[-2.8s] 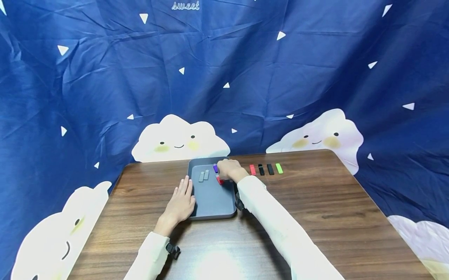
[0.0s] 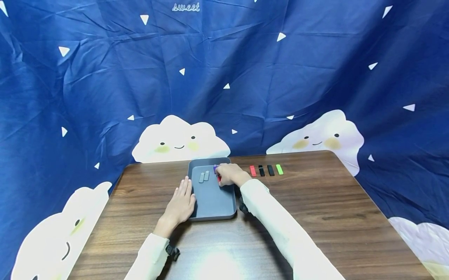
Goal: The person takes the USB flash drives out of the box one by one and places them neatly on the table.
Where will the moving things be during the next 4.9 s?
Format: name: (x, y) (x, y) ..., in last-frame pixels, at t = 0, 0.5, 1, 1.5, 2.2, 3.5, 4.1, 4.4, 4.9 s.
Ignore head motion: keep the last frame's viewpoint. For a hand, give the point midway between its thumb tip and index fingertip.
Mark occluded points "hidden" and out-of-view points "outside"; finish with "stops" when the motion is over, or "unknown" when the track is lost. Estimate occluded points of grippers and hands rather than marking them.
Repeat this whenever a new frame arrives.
red USB flash drive: (219, 179) (218, 179) (218, 178) (219, 177) (220, 177) (225, 176) (227, 177) (229, 177) (231, 176)
right hand: (225, 180) (224, 180) (223, 179) (222, 177) (224, 177) (229, 177) (231, 176) (232, 177) (235, 177)

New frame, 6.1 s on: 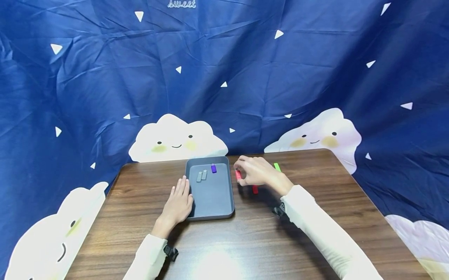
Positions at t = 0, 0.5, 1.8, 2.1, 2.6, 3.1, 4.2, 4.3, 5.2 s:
red USB flash drive: (239, 175) (243, 174) (255, 172) (258, 172) (262, 172) (265, 176) (267, 180) (267, 181) (266, 184)
right hand: (242, 174) (247, 174) (259, 172) (262, 172) (266, 173) (268, 175) (271, 180) (271, 180) (269, 184)

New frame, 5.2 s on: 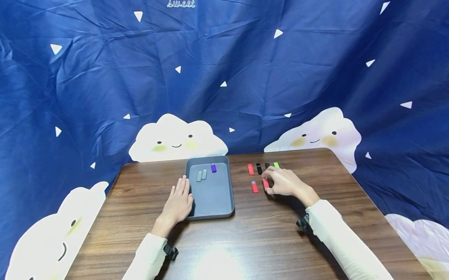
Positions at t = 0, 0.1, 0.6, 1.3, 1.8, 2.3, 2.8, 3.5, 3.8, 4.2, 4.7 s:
right hand: (269, 183) (269, 183) (268, 184) (267, 184) (267, 184) (267, 184) (268, 185) (269, 183) (268, 181) (266, 181) (259, 179)

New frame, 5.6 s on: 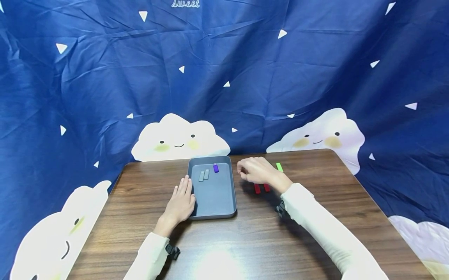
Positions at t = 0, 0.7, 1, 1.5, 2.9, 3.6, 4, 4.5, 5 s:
right hand: (247, 174) (237, 171) (232, 171) (226, 171) (218, 167) stops

